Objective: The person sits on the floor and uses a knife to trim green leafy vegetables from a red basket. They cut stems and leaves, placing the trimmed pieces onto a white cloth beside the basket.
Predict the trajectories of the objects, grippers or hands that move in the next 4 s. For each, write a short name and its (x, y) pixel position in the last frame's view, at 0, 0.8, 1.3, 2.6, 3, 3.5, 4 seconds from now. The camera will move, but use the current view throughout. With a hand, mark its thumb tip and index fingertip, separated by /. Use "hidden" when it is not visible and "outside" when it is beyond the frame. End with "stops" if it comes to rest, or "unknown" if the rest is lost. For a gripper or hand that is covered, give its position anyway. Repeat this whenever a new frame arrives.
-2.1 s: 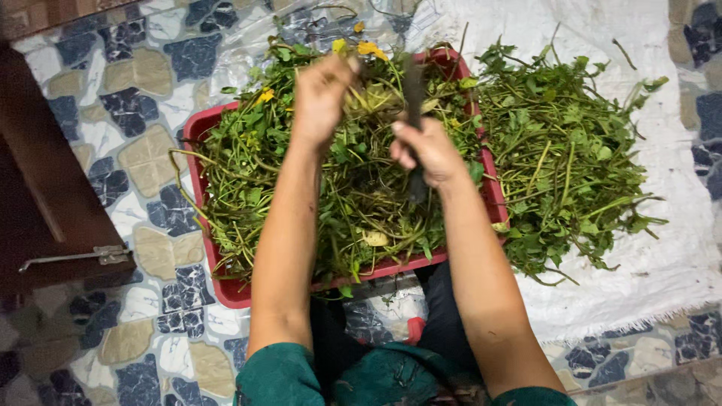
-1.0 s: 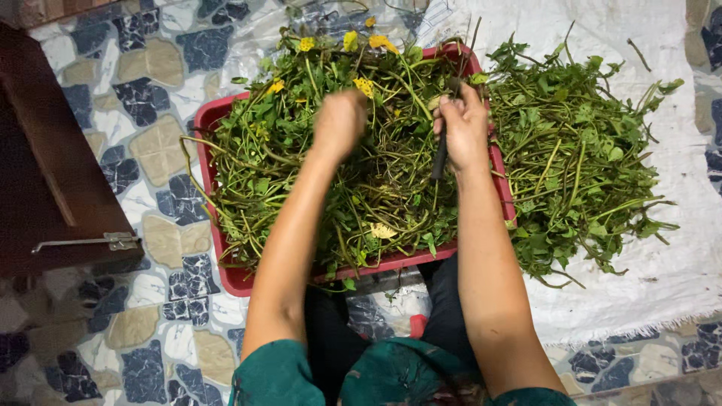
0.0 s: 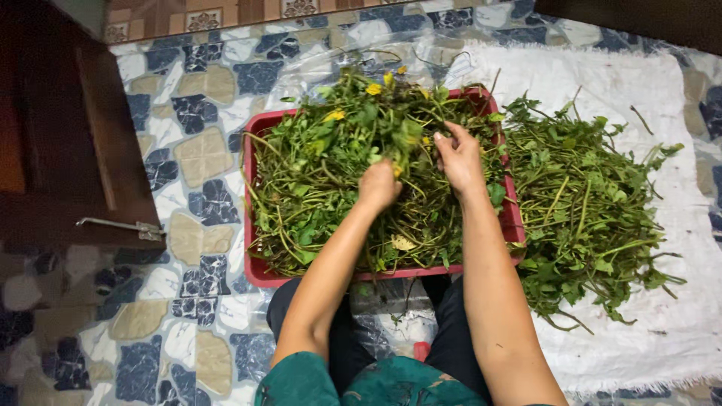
dark-bladed knife: (440, 130) (448, 129) (461, 128) hidden (475, 101) (498, 126) (487, 153)
left hand: (400, 182)/(389, 164) (384, 136)/(355, 107) (427, 149)/(425, 137) (406, 222)/(401, 221) (390, 176)/(385, 162) (440, 163)/(447, 125) (380, 63)/(388, 51)
right hand: (433, 133)/(440, 119) (441, 143)/(452, 128) (454, 126)/(457, 114) (418, 151)/(425, 135) (470, 118)/(485, 103) (467, 145)/(469, 125) (471, 158)/(485, 110)

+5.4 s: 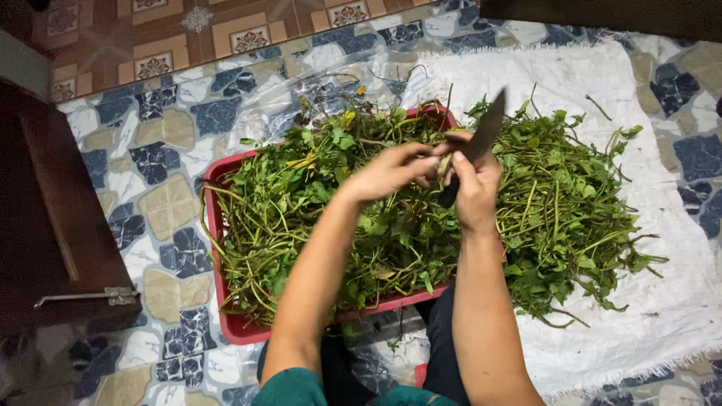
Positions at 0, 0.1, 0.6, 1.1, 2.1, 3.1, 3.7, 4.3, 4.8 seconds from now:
dark-bladed knife: (478, 143) (454, 147) (449, 143) (382, 147) (367, 172) (378, 175) (490, 139) (440, 147) (473, 120)
branching leafy green stem: hidden hidden (377, 133) (370, 165) (367, 187) (361, 187) (383, 178) (384, 181) (386, 174)
left hand: (427, 165)/(434, 159) (432, 149)/(449, 154) (365, 150)/(372, 146) (353, 179)/(359, 170) (373, 175)/(380, 172) (354, 175)/(364, 170) (382, 180)/(389, 177) (381, 207)/(373, 193) (379, 188)/(383, 181)
right hand: (456, 155)/(450, 136) (440, 160)/(432, 140) (440, 163)/(442, 121) (388, 161)/(395, 149) (376, 185)/(381, 165) (383, 186)/(387, 137) (483, 125)/(534, 103) (423, 152)/(427, 147) (472, 133)/(465, 139)

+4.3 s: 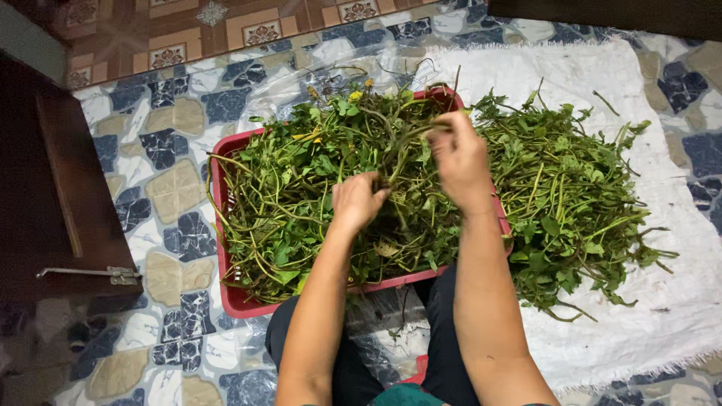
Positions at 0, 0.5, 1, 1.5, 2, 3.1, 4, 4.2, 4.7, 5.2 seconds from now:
dark-bladed knife: (447, 126) (481, 97) (437, 119) (403, 149) (403, 141) (497, 97) (462, 129) (397, 182) (428, 126) (421, 139)
branching leafy green stem: (389, 167) (391, 154) (378, 140) (377, 144) (383, 150) (397, 156) hidden hidden hidden hidden
long curved vine stem: hidden hidden hidden hidden hidden hidden (407, 153) (381, 173) (358, 134) (368, 142)
left hand: (386, 193)/(378, 179) (384, 169)/(388, 164) (361, 153)/(361, 143) (359, 151)/(359, 137) (376, 159)/(381, 154) (402, 160)/(387, 151) (400, 157)/(405, 143) (352, 142)/(372, 138) (353, 152)/(363, 140) (368, 161)/(374, 149)
right hand: (429, 130)/(434, 127) (479, 109)/(472, 118) (431, 128)/(471, 85) (396, 154)/(396, 124) (400, 152)/(404, 141) (490, 109)/(549, 93) (433, 151)/(432, 143) (392, 201)/(382, 188) (429, 140)/(414, 114) (393, 154)/(409, 133)

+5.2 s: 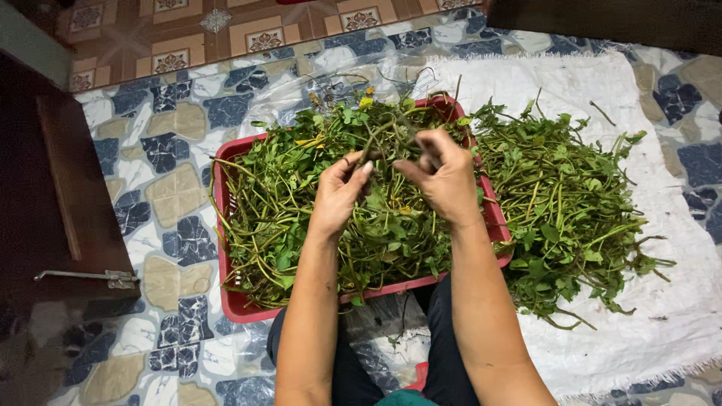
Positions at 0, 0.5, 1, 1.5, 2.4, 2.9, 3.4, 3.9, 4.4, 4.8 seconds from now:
dark-bladed knife: (423, 147) (484, 122) (502, 137) (527, 126) (483, 115) (398, 128) (420, 116) (432, 123) (480, 131) (395, 144)
long curved vine stem: (370, 149) (369, 174) (423, 172) (392, 101) (360, 118) (362, 145) (387, 159) (389, 165) (359, 156) (359, 180)
left hand: (370, 167)/(376, 155) (361, 170)/(360, 165) (436, 171)/(435, 155) (402, 58)/(401, 51) (354, 131)/(352, 128) (359, 159)/(355, 154) (382, 167)/(380, 169) (380, 175)/(379, 176) (353, 160)/(356, 162) (365, 169)/(370, 174)
right hand: (395, 161)/(411, 140) (450, 133)/(448, 131) (467, 143)/(466, 140) (499, 128)/(494, 121) (483, 125)/(472, 102) (399, 146)/(409, 117) (431, 136)/(433, 122) (440, 137)/(441, 127) (471, 128)/(486, 94) (397, 163)/(410, 110)

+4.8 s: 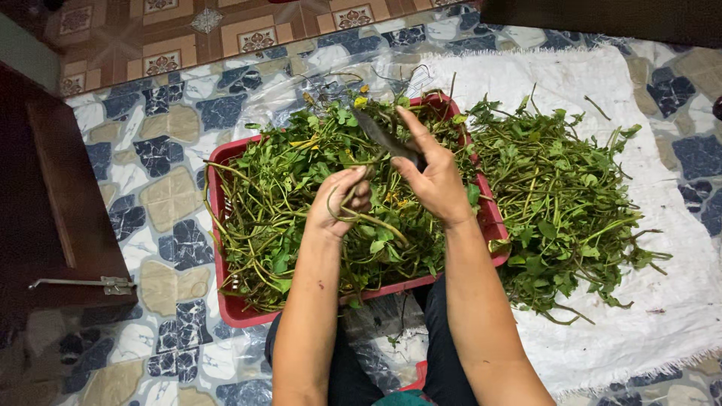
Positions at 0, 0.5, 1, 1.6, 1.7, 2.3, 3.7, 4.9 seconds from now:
dark-bladed knife: (390, 143) (434, 112) (375, 136) (411, 142) (406, 136) (368, 169) (410, 160) (385, 139)
long curved vine stem: (355, 180) (373, 189) (360, 178) (361, 155) (362, 155) (356, 175) (372, 177) hidden
left hand: (361, 169)/(365, 174) (378, 178)/(381, 185) (360, 166)/(362, 176) (353, 162)/(355, 161) (355, 163)/(357, 160) (353, 159)/(365, 154) (372, 167)/(383, 167) (361, 162)/(370, 161)
right hand: (393, 163)/(404, 109) (434, 127)/(441, 99) (388, 159)/(384, 124) (424, 152)/(405, 120) (418, 148)/(402, 123) (382, 185)/(379, 140) (408, 170)/(406, 128) (391, 158)/(400, 139)

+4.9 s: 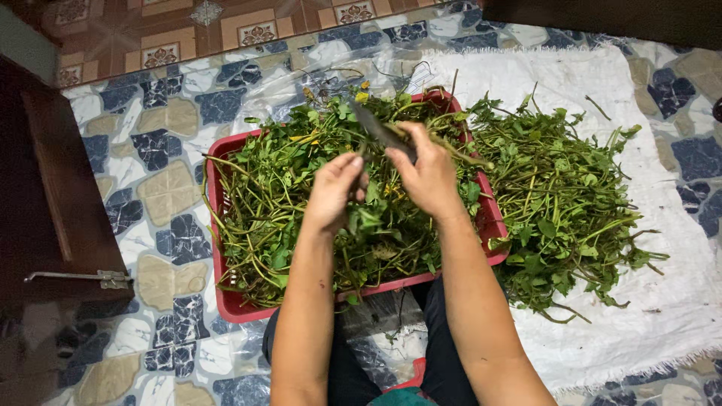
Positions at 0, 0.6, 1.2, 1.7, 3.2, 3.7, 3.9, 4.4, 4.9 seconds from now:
dark-bladed knife: (386, 135) (380, 159) (486, 105) (385, 149) (382, 158) (391, 137) (404, 124) (477, 123) (409, 120)
thick pale green stem: (378, 152) (376, 178) (412, 127) (390, 128) (397, 130) (422, 131) (406, 137) (394, 145) (389, 147)
left hand: (361, 159)/(370, 157) (381, 169)/(388, 173) (374, 179)/(372, 162) (359, 160)/(363, 153) (347, 157)/(353, 151) (360, 160)/(365, 156) (385, 164)/(384, 161) (375, 159)/(377, 156) (378, 162)/(382, 162)
right hand: (391, 154)/(400, 136) (395, 175)/(397, 125) (484, 119)/(495, 108) (399, 171)/(405, 115) (388, 178)/(397, 115) (398, 152)/(409, 124) (409, 143)/(428, 120) (478, 119)/(486, 93) (413, 143)/(412, 127)

